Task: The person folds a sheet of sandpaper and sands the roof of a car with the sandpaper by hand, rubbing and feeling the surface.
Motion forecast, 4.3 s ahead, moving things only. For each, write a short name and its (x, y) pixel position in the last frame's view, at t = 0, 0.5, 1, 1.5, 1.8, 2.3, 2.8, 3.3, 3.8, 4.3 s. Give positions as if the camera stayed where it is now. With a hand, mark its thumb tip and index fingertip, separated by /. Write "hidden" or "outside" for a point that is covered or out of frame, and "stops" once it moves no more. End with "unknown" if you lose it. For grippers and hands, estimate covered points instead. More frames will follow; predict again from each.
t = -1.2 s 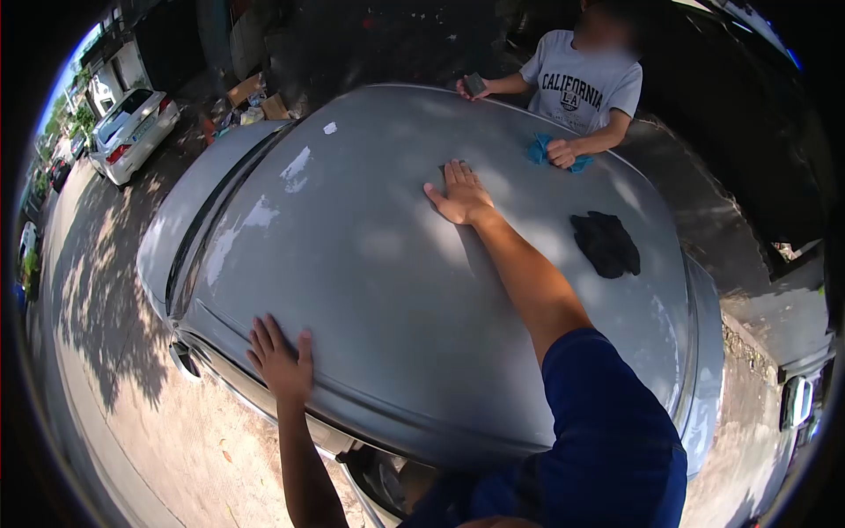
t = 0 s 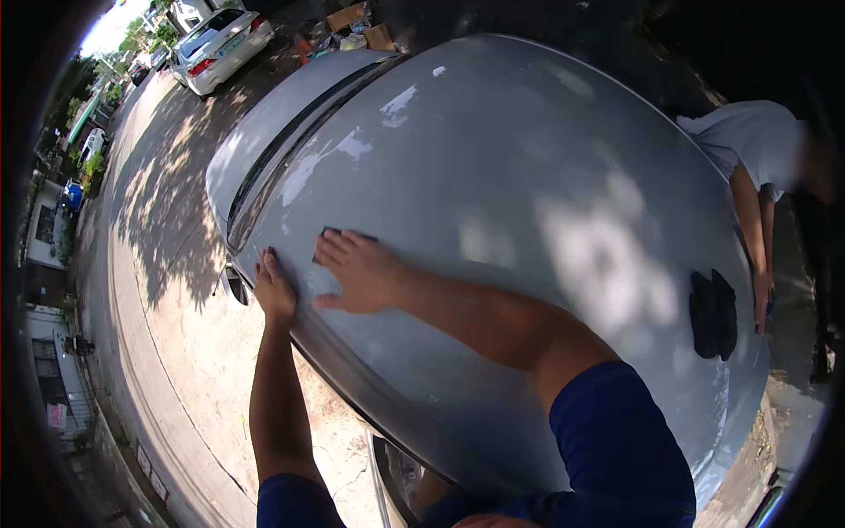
dark folded sandpaper: (341, 247) (379, 190) (541, 366) (322, 330) (269, 252) (541, 457) (273, 267) (382, 373) (689, 464) (696, 460)
left hand: (273, 255)/(267, 246) (288, 252)/(267, 246) (421, 364)/(394, 306) (238, 275)/(245, 254) (234, 277)/(240, 255) (263, 281)/(260, 266) (250, 290)/(256, 271) (276, 273)/(255, 265) (441, 348)/(374, 305) (415, 239)/(354, 223)
right hand: (318, 302)/(321, 247) (347, 232)/(367, 182) (516, 420)/(530, 371) (335, 378)/(320, 330) (258, 273)/(262, 237) (528, 498)/(532, 455) (273, 295)/(270, 257) (397, 419)/(379, 371) (672, 472)/(700, 449) (667, 474)/(701, 451)

